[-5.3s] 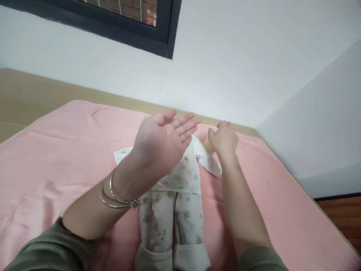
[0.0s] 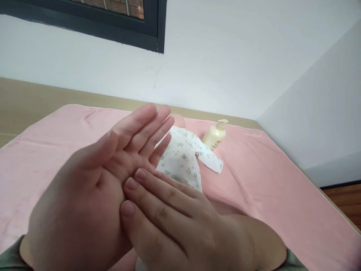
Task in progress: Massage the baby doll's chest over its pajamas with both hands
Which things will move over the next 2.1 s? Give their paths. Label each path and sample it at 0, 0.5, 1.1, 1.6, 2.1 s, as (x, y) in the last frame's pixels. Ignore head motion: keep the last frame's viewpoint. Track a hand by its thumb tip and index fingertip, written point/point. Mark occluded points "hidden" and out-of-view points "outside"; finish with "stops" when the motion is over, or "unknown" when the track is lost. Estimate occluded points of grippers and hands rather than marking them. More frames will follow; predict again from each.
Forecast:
baby doll in white patterned pajamas: (176, 167) (176, 167) (176, 167) (165, 173) (166, 173)
left hand: (115, 128)/(154, 107) (144, 137)/(185, 139) (164, 130)/(168, 127) (165, 138)/(170, 133) (165, 139)/(170, 133)

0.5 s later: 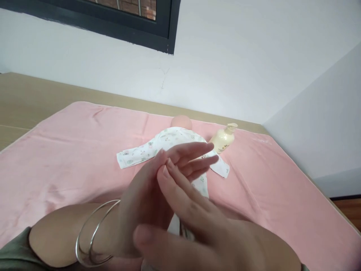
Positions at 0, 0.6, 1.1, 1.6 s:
baby doll in white patterned pajamas: (174, 142) (174, 142) (177, 177) (178, 178)
left hand: (164, 142)/(202, 145) (173, 132)/(177, 129) (172, 140)/(177, 135) (172, 141)/(177, 135)

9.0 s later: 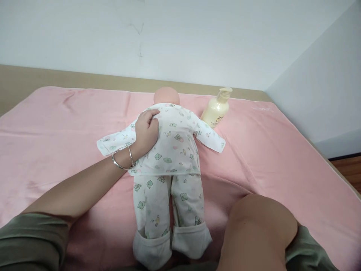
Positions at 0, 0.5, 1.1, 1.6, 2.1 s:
left hand: (154, 120)/(160, 113) (154, 119)/(160, 112) (168, 104)/(171, 96) (201, 67)/(221, 76) (181, 79)/(191, 97)

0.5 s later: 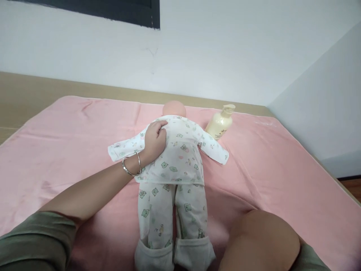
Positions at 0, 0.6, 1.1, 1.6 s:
left hand: (162, 129)/(168, 123) (177, 117)/(180, 110) (207, 87)/(225, 94) (190, 97)/(197, 111)

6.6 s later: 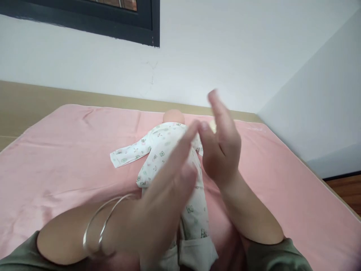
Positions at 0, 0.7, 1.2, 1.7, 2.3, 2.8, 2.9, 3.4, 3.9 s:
baby doll in white patterned pajamas: (166, 158) (172, 172) stops
right hand: (214, 126)/(208, 91) (174, 139)/(167, 127) (173, 141)/(172, 129) (173, 143)/(166, 132) (174, 138)/(171, 128) (176, 136)/(175, 126) (177, 137)/(178, 126) (175, 138)/(172, 128) (173, 139)/(170, 127)

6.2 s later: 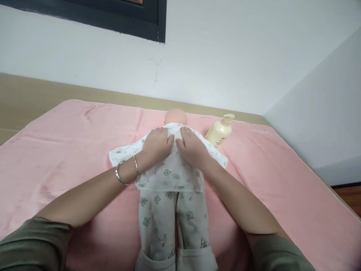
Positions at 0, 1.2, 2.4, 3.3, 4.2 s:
left hand: (171, 135)/(169, 138) (170, 134)/(170, 137) (171, 135)/(170, 140) (169, 134)/(173, 130) (167, 135)/(171, 130)
right hand: (179, 139)/(179, 132) (177, 141)/(180, 130) (177, 141)/(182, 132) (178, 136)/(181, 126) (175, 139)/(174, 126)

